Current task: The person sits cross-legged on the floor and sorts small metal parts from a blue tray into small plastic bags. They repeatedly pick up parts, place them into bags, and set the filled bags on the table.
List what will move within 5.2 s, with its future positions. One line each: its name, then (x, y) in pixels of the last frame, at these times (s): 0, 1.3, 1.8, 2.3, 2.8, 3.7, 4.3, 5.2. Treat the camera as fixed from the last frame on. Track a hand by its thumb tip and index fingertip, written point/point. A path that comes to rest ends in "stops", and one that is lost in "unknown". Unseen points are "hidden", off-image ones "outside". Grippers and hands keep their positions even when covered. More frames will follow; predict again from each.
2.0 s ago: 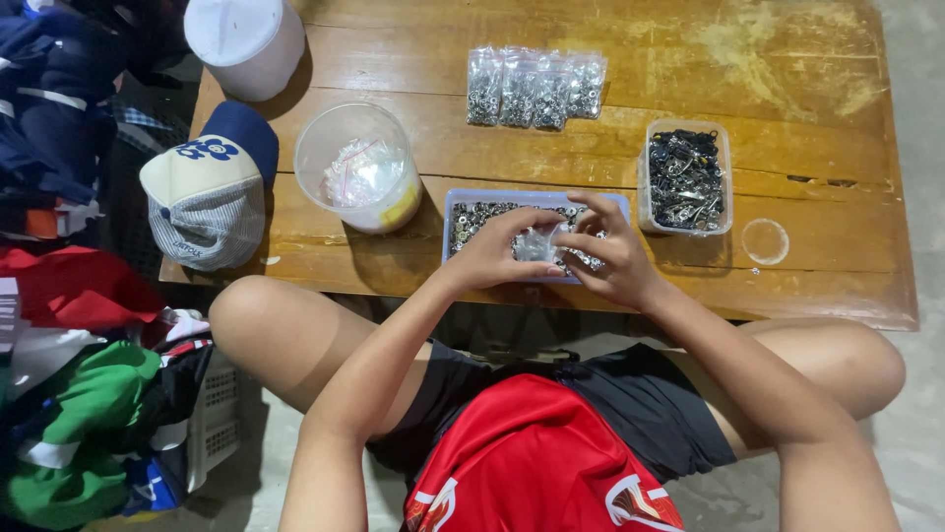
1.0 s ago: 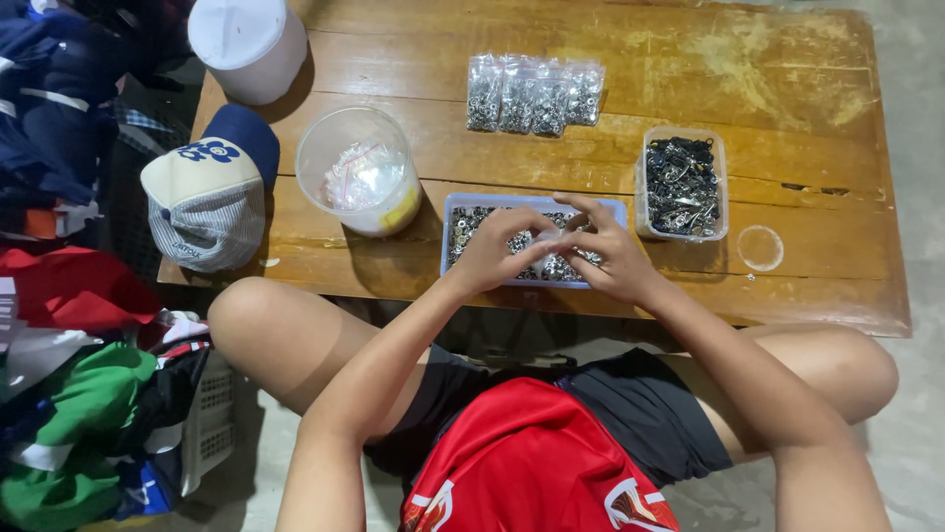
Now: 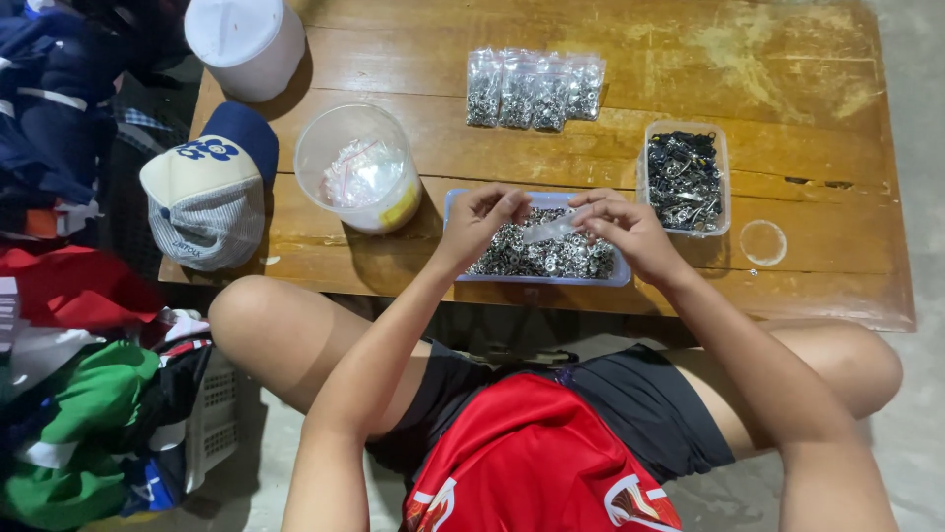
small clear zip bag: (548, 226) (542, 256) (539, 262) (545, 269) (547, 260) (466, 173) (459, 181) (493, 189)
left hand: (521, 195)/(532, 204) (556, 277)/(566, 244) (558, 278)/(566, 256) (559, 285)/(574, 266) (564, 277)/(567, 260) (459, 171)/(478, 148) (446, 168)/(468, 144) (517, 207)/(502, 163)
right hand: (583, 224)/(573, 224) (549, 268)/(531, 256) (553, 275)/(556, 281) (556, 274)/(532, 277) (552, 289)/(526, 259) (543, 269)/(532, 259) (458, 254)/(462, 237) (569, 223)/(555, 211)

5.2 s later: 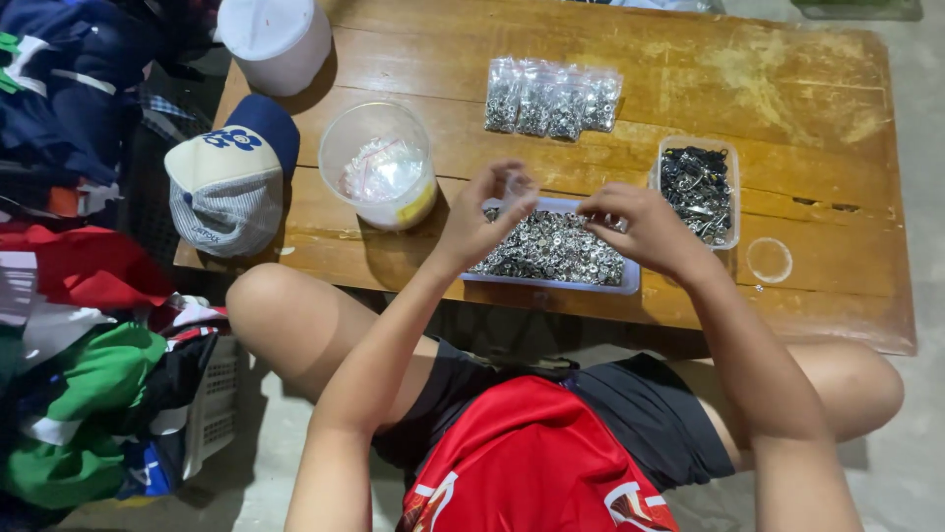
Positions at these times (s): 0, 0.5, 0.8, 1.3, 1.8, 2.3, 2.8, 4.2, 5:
small clear zip bag: (515, 189) (549, 235) (550, 237) (491, 193) (451, 177) (545, 230) (554, 226) (489, 191) (548, 237)
left hand: (538, 208)/(526, 165) (565, 253)/(565, 211) (565, 253)/(564, 212) (469, 159)/(502, 146) (423, 144)/(470, 127) (564, 249)/(566, 208) (559, 242)/(568, 208) (473, 170)/(509, 152) (563, 250)/(564, 212)
right hand: (587, 227)/(573, 215) (583, 227)/(565, 219) (580, 226)/(560, 215) (575, 235)/(569, 215) (565, 240)/(560, 242) (596, 208)/(587, 200) (579, 219)/(566, 213) (572, 254)/(559, 241) (587, 224)/(578, 209)

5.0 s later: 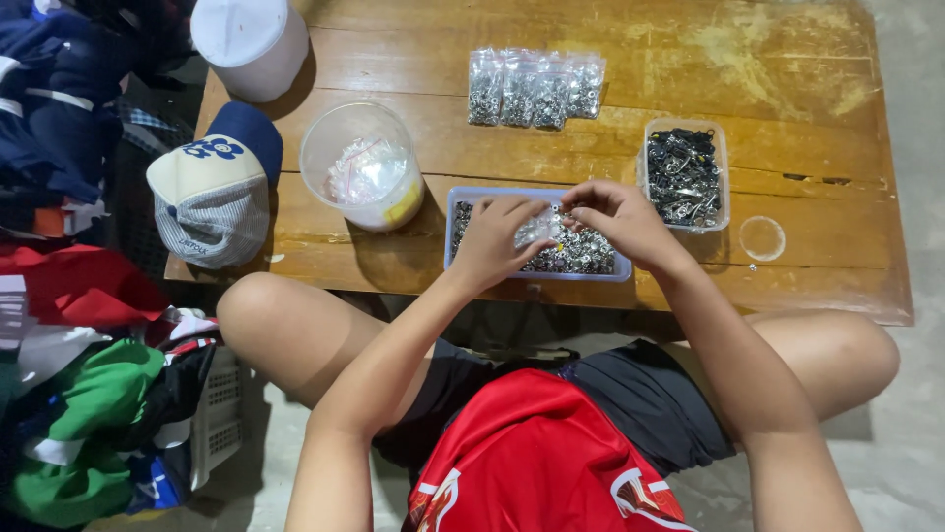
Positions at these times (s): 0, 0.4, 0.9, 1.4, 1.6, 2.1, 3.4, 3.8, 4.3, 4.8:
small clear zip bag: (534, 229) (541, 234) (541, 234) (535, 230) (539, 230) (453, 188) (453, 196) (463, 197) (514, 204) (531, 226)
pinch of small silver metal parts: hidden hidden hidden hidden hidden hidden hidden (562, 218) (567, 213) (579, 202)
left hand: (550, 241)/(549, 203) (557, 248)/(553, 207) (558, 245)/(555, 205) (557, 241)/(554, 199) (564, 245)/(561, 206) (409, 155)/(451, 134) (430, 165)/(464, 140) (446, 166)/(477, 149) (532, 219)/(518, 182) (546, 243)/(540, 204)
right hand: (573, 214)/(563, 199) (568, 228)/(552, 213) (567, 230)/(552, 216) (567, 221)/(540, 213) (555, 221)/(539, 202) (574, 265)/(569, 269) (557, 232)/(544, 220) (570, 217)/(560, 200) (564, 230)/(557, 198) (579, 213)/(568, 188)

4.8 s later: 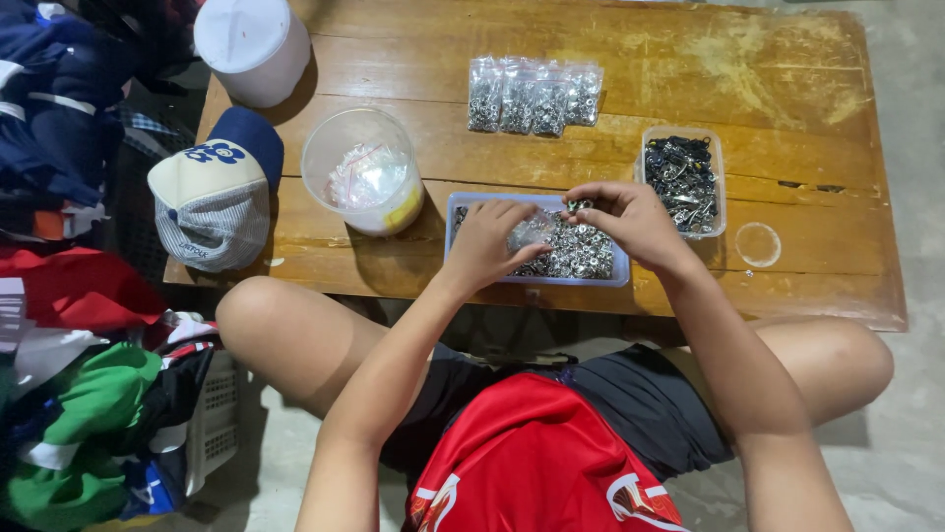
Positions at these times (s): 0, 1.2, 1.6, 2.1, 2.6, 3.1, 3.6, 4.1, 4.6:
small clear zip bag: (530, 231) (538, 242) (542, 244) (486, 197) (466, 193) (463, 183) (451, 191) (476, 205) (536, 230)
left hand: (545, 247)/(539, 208) (547, 253)/(546, 217) (553, 259)/(555, 225) (481, 181)/(496, 164) (473, 181)/(469, 152) (485, 204)/(471, 151) (455, 178)/(466, 153) (463, 175)/(493, 165) (560, 247)/(556, 210)
right hand: (577, 217)/(566, 193) (567, 226)/(532, 223) (561, 220)/(531, 219) (555, 234)/(539, 232) (539, 249)/(530, 220) (548, 240)/(537, 239) (556, 213)/(552, 206) (585, 177)/(575, 193) (613, 165)/(595, 182)

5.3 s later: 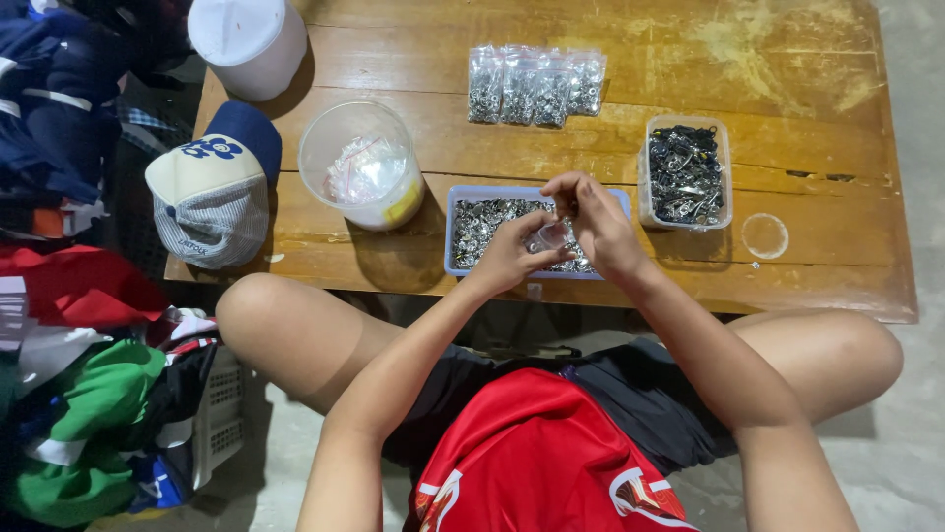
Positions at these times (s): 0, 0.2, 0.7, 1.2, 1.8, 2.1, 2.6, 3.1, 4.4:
small clear zip bag: (548, 236) (548, 235) (543, 233) (540, 228) (517, 223) (521, 218) (537, 209) (541, 219) (467, 199)
left hand: (573, 257)/(565, 234) (574, 253)/(565, 230) (568, 246)/(563, 226) (569, 238)/(560, 229) (492, 197)/(543, 170) (500, 186)/(545, 179) (539, 224)/(531, 210) (503, 211)/(534, 191) (435, 169)/(481, 158)
right hand: (587, 184)/(548, 192) (585, 188)/(543, 192) (586, 188)/(547, 191) (590, 191)/(546, 194) (530, 246)/(533, 216) (530, 252)/(530, 236) (543, 222)/(544, 221) (551, 235)/(550, 241) (545, 249)/(542, 222)

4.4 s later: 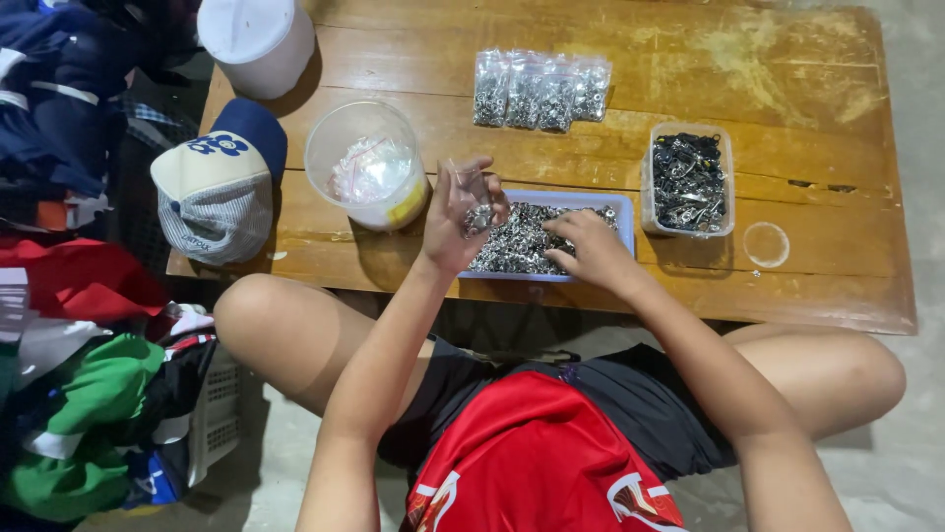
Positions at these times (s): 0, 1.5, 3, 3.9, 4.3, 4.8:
small clear zip bag: (471, 199) (551, 236) (547, 242) (527, 225) (514, 202) (505, 194)
left hand: (440, 169)/(486, 160) (566, 257)/(561, 216) (566, 257)/(562, 224) (490, 196)/(545, 185) (534, 225)/(527, 216) (519, 208)/(523, 212)
right hand: (547, 251)/(544, 225) (599, 190)/(583, 187) (561, 213)/(535, 196) (532, 255)/(526, 244) (543, 241)/(543, 212) (551, 256)/(552, 251)

